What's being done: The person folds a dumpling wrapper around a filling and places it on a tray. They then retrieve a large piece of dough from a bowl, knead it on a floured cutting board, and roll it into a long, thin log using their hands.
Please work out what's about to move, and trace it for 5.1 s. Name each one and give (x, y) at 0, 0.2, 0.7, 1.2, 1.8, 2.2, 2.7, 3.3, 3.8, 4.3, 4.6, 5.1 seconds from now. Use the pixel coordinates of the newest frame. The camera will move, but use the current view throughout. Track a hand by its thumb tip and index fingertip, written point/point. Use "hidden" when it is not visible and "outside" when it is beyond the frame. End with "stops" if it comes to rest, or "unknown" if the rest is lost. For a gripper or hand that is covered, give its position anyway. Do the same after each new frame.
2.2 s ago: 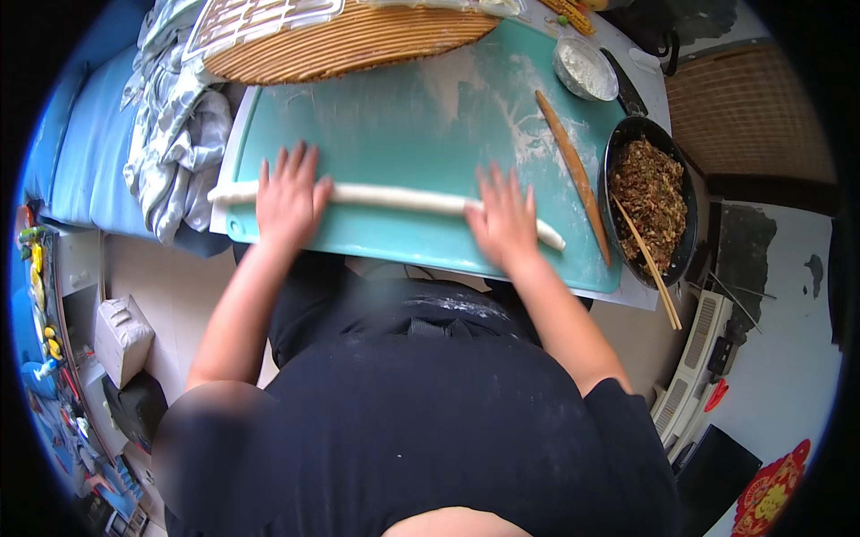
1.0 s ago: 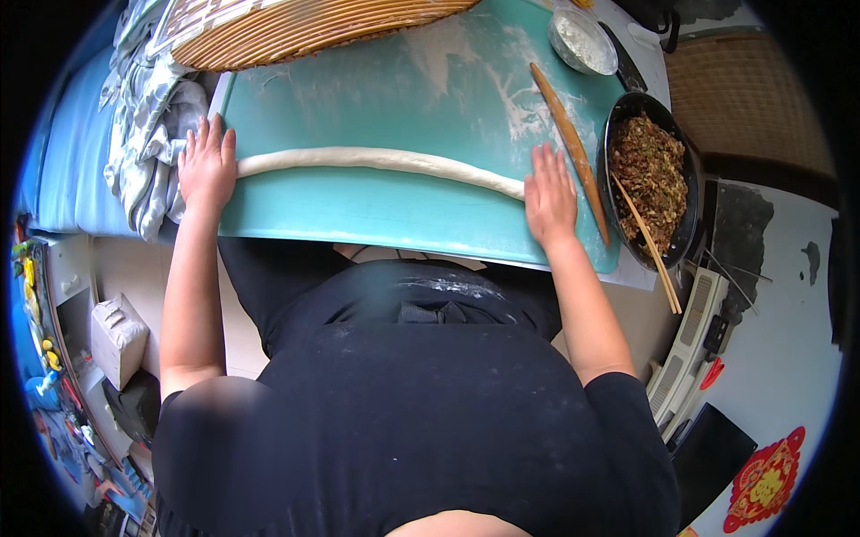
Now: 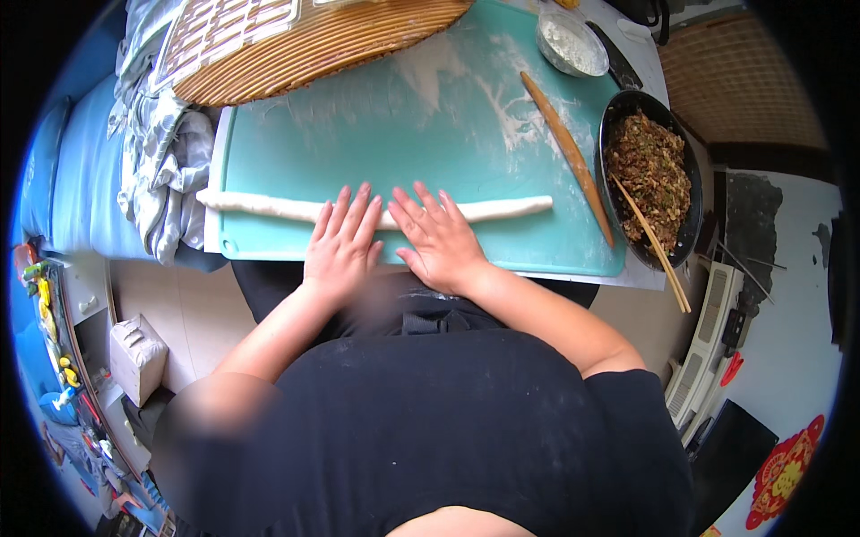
long white dough log: (380, 217) (383, 172) (377, 170) (365, 172) (357, 163) (375, 198) (392, 228) (399, 206) (385, 209) (379, 193) (375, 198) (380, 190)
left hand: (379, 241)/(376, 199) (363, 141)/(350, 113) (333, 142)/(312, 113) (296, 155)/(276, 129) (244, 154)/(226, 138) (244, 180)/(224, 155) (245, 227)/(222, 199) (346, 215)/(347, 195) (385, 206)/(388, 176) (358, 179)/(350, 147) (332, 186)/(322, 156) (288, 174)/(273, 146)
right hand: (398, 254)/(392, 202) (401, 142)/(424, 109) (433, 159)/(447, 123) (455, 158)/(472, 124) (489, 160)/(499, 124) (516, 188)/(531, 153) (516, 257)/(529, 220) (514, 229)/(515, 209) (368, 207)/(373, 162) (394, 191)/(388, 158) (415, 189)/(427, 153) (461, 177)/(476, 140)

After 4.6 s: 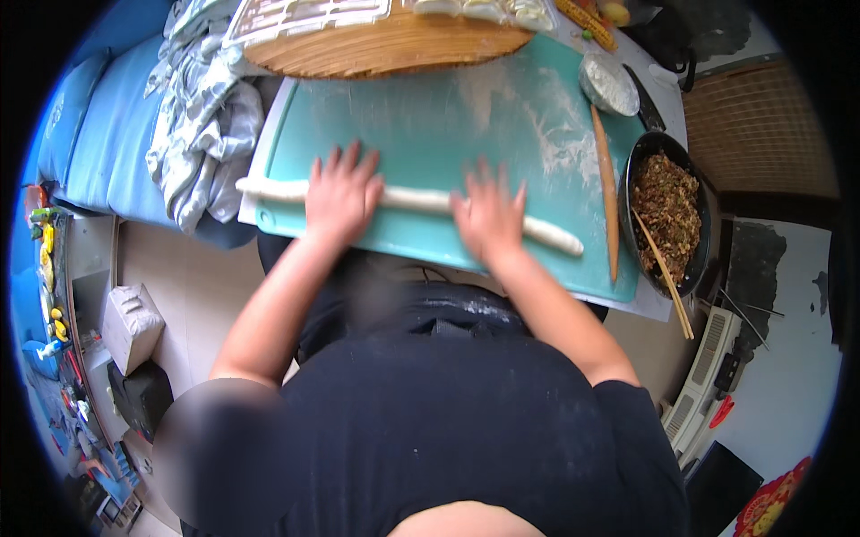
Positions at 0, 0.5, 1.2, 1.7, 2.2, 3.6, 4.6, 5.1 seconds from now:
long white dough log: (417, 200) (422, 193) (439, 195) (460, 202) (483, 218) (453, 177) (442, 177) (431, 182)
left hand: (378, 182)/(372, 152) (336, 163)/(324, 134) (301, 167)/(295, 138) (448, 124)/(457, 95) (537, 207)/(561, 184) (466, 162)/(471, 129) (428, 150)/(426, 120) (381, 154)/(368, 121)
right hand: (455, 198)/(470, 166) (498, 194)/(514, 162) (549, 229)/(561, 197) (560, 238)/(571, 219) (562, 237)/(571, 225) (473, 165)/(488, 133) (459, 171)/(471, 138) (473, 180)/(486, 146)

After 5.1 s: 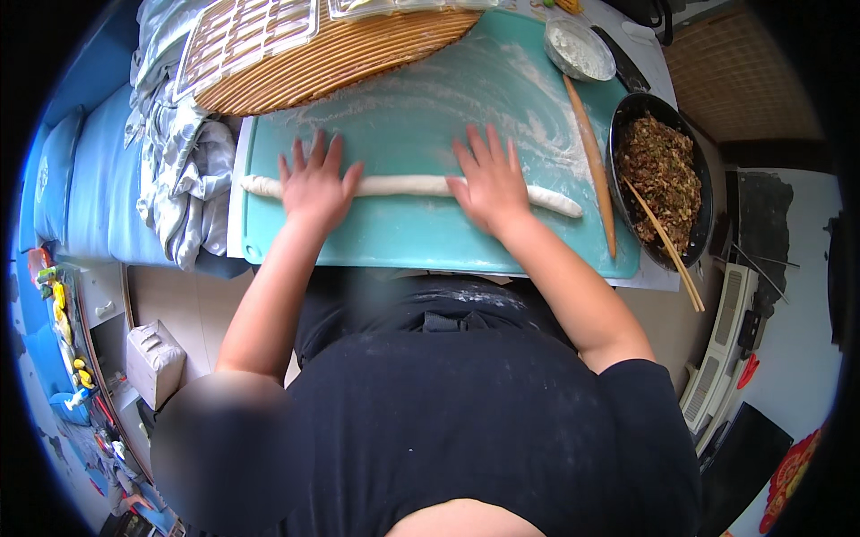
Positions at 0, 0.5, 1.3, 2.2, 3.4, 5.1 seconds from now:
long white dough log: (408, 185) (416, 182) (422, 251) (447, 212) (479, 216) (409, 213)
left hand: (354, 166)/(336, 135) (296, 183)/(285, 159) (276, 224)/(262, 196) (513, 139)/(518, 106) (583, 199)/(592, 168) (394, 219)/(391, 190)
right hand: (451, 176)/(459, 139) (516, 191)/(527, 156) (542, 254)/(556, 219) (563, 136)/(508, 106) (635, 179)/(590, 132) (479, 211)/(487, 173)

